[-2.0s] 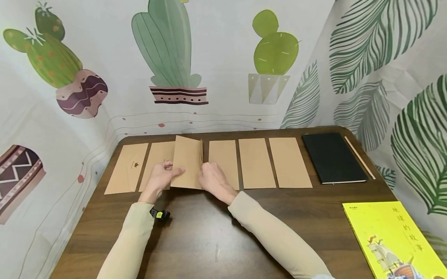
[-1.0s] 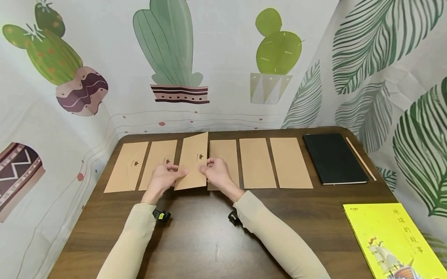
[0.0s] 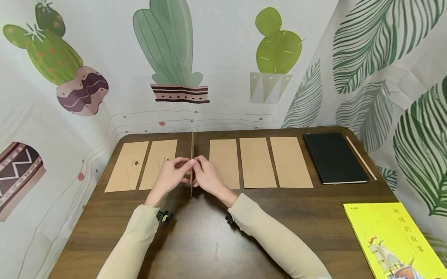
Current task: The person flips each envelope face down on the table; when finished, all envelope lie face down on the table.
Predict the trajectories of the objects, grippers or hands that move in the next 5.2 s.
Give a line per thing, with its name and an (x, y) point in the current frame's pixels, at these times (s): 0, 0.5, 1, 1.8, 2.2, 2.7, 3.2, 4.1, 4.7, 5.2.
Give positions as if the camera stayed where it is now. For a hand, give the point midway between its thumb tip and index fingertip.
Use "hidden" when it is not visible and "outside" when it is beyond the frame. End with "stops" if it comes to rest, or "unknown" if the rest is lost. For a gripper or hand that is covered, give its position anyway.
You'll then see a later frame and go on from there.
brown paper envelope: (192, 163) (187, 162) (183, 160) (189, 163) stops
left hand: (193, 161) (182, 163) (172, 161) (178, 174) (179, 177) (177, 176) (157, 163) (143, 168) stops
right hand: (192, 162) (189, 174) (193, 169) (198, 178) (200, 180) (199, 179) (183, 174) (160, 177) stops

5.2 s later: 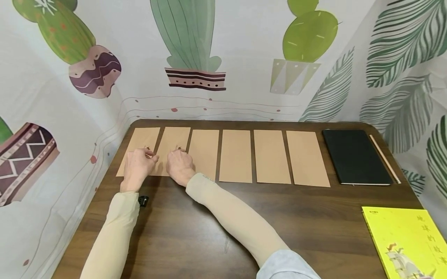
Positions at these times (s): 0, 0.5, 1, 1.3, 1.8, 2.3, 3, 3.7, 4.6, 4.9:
left hand: (155, 156) (153, 155) (159, 154) (162, 153) (159, 152) (162, 159) (173, 151) (158, 149) (155, 161) (156, 165)
right hand: (173, 163) (173, 164) (185, 160) (187, 161) (183, 157) (183, 155) (174, 151) (172, 165) (175, 165) (178, 167)

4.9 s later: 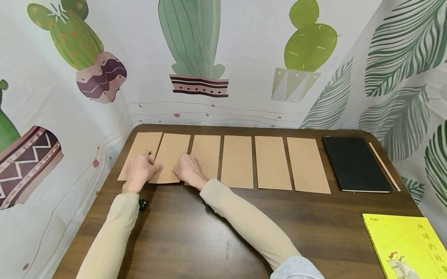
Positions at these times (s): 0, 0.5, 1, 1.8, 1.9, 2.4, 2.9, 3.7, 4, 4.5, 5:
left hand: (158, 169) (159, 171) (160, 169) (130, 165) (129, 167) (127, 171) (126, 169) (123, 156) (123, 155) (128, 161) (142, 156)
right hand: (179, 172) (179, 173) (178, 173) (145, 175) (142, 173) (139, 173) (139, 171) (146, 165) (149, 163) (149, 157) (149, 157)

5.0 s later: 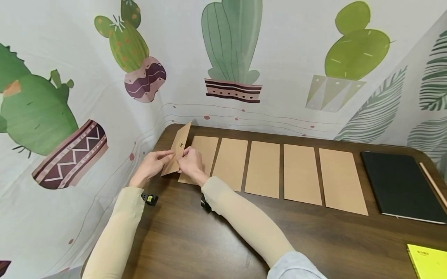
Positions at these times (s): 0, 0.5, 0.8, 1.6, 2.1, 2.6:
brown paper envelope: (177, 150) (171, 151) (168, 150) (164, 149) (167, 154) (169, 155)
left hand: (173, 154) (173, 152) (165, 152) (150, 154) (152, 160) (153, 164)
right hand: (179, 156) (170, 155) (169, 160) (171, 164) (175, 167) (176, 168)

